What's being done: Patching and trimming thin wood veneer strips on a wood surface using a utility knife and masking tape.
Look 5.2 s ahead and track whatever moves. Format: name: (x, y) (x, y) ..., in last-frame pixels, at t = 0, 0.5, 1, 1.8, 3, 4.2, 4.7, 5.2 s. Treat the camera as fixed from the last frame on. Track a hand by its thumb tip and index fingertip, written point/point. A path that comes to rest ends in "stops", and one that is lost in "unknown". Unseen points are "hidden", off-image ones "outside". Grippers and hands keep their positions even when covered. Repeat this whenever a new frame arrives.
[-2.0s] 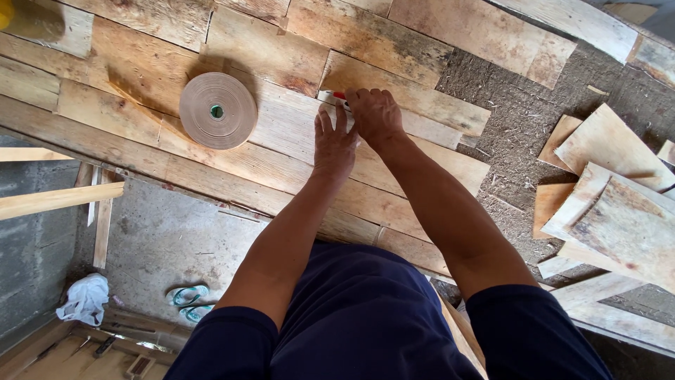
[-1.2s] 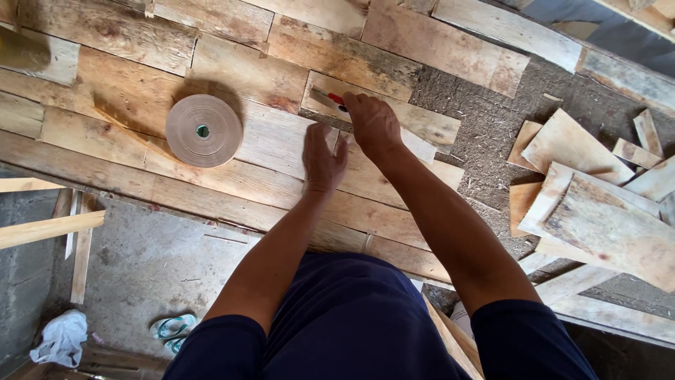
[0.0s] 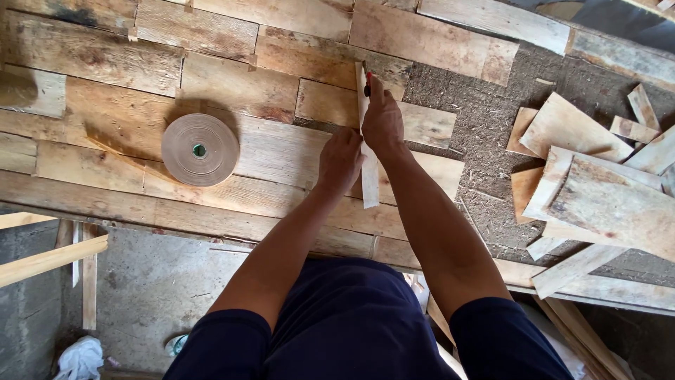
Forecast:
red utility knife: (368, 81) (370, 81) (370, 82) (372, 98) (373, 111) (373, 132) (375, 145) (374, 151)
left hand: (363, 156)/(358, 138) (367, 198)/(369, 145) (367, 198)/(369, 144) (367, 198)/(369, 146) (365, 197)/(368, 146) (364, 197)/(368, 148) (365, 196)/(368, 146) (361, 197)/(366, 144)
right hand: (374, 102)/(374, 76) (376, 102)/(372, 81) (376, 105)/(374, 83) (374, 127)/(374, 100) (373, 140)/(376, 112) (378, 159)/(376, 132) (379, 172)/(376, 146) (375, 178)/(376, 154)

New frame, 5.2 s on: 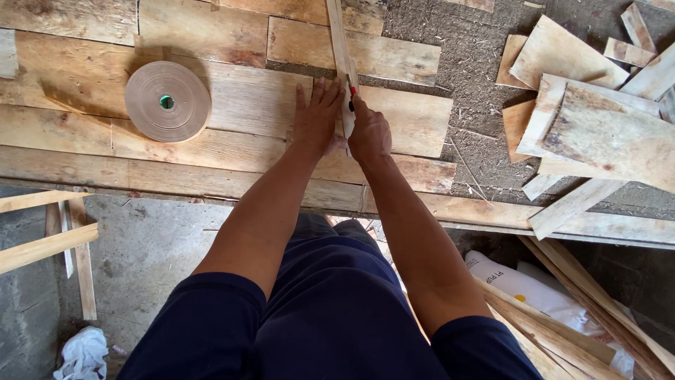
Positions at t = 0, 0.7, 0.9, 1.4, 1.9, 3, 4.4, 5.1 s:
red utility knife: (352, 95) (354, 111) (356, 118) (357, 127) (357, 137) (358, 156) (377, 138) (463, 158)
tapered pale veneer offcut strip: hidden hidden hidden hidden hidden hidden (351, 93) (537, 73)
right hand: (355, 125)/(354, 98) (356, 144)/(357, 114) (362, 152)/(358, 121) (367, 162)/(361, 130) (366, 170)/(360, 140) (366, 190)/(363, 159) (367, 153)/(375, 147) (473, 126)/(484, 127)

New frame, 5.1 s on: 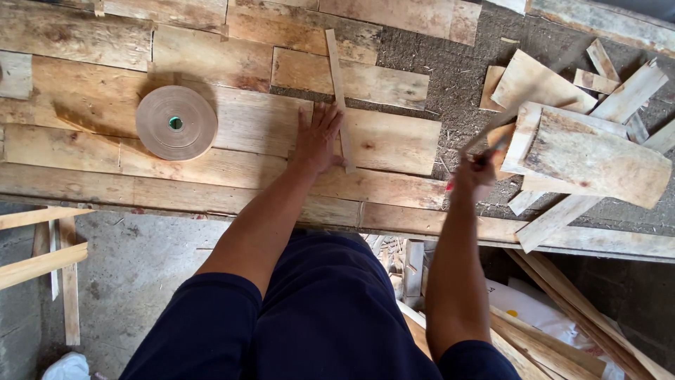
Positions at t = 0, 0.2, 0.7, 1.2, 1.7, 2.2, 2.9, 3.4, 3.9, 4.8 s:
red utility knife: (456, 182) (451, 157) (354, 160) (365, 161) (363, 160) (342, 130) (343, 135) (344, 143) (346, 154) (350, 170)
narrow pale veneer strip: (339, 100) (338, 102) (336, 103) (329, 112) stops
left hand: (346, 165)/(339, 110) (346, 160)/(341, 113) (325, 160)/(327, 147) (329, 171)/(332, 158) (329, 166)/(337, 150) (339, 179)/(337, 150) (336, 175)/(337, 150) stops
right hand: (463, 152)/(473, 153) (433, 160)/(441, 157) (343, 174)/(359, 167) (355, 173)/(356, 175) (360, 174)/(364, 158) (347, 152)/(347, 126) (348, 157)/(345, 137) (350, 171)/(348, 143) (354, 180)/(349, 153) (360, 198)/(353, 171)

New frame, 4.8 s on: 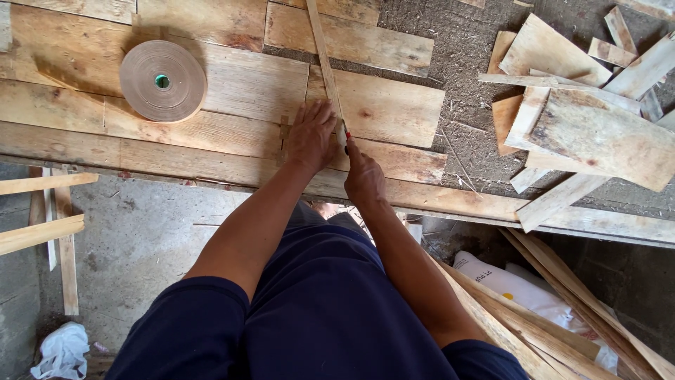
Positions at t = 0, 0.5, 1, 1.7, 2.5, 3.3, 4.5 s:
red utility knife: (347, 137) (350, 148) (349, 155) (351, 123) (449, 116) (462, 102) (463, 106)
right hand: (357, 168)/(350, 139) (358, 180)/(354, 148) (355, 189)/(352, 157) (346, 138)/(355, 136) (446, 127)/(448, 127) (466, 113)/(469, 109) (476, 150)/(473, 152)

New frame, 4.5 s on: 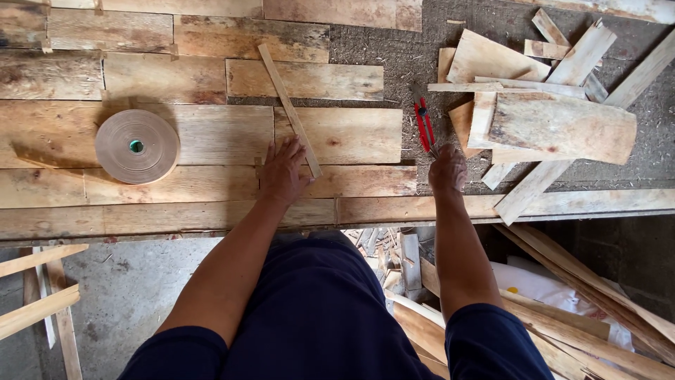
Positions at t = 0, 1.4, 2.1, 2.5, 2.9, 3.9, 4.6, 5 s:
narrow pale veneer strip: (289, 110) (281, 100) (285, 92) (286, 101) (286, 102) (298, 105) stops
left hand: (311, 181)/(303, 147) (252, 147)/(247, 129) (253, 144)/(244, 124) (257, 144)/(241, 113) (257, 144)/(240, 110) (263, 146)/(242, 99) (260, 138)/(246, 103) (274, 130)/(246, 101)
right hand: (445, 155)/(443, 158) (300, 155)/(312, 144) (330, 124)/(327, 109) (328, 112)/(326, 104) (329, 114)/(327, 105) (368, 107)/(376, 111) (363, 106)/(370, 109) (363, 107)/(370, 110)

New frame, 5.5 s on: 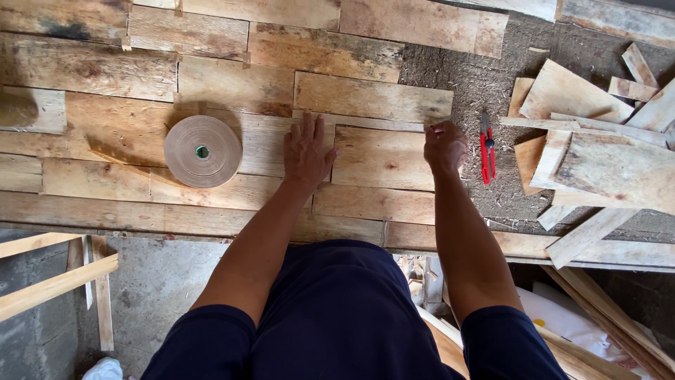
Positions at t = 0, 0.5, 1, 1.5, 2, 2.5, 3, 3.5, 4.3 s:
right hand: (425, 129)/(434, 133) (449, 124)/(432, 99) (450, 119)/(435, 98) (425, 124)/(423, 117) (422, 139)/(426, 125) (457, 166)/(460, 169) (456, 168)/(460, 170) (456, 167)/(459, 169) (411, 146)/(421, 120)

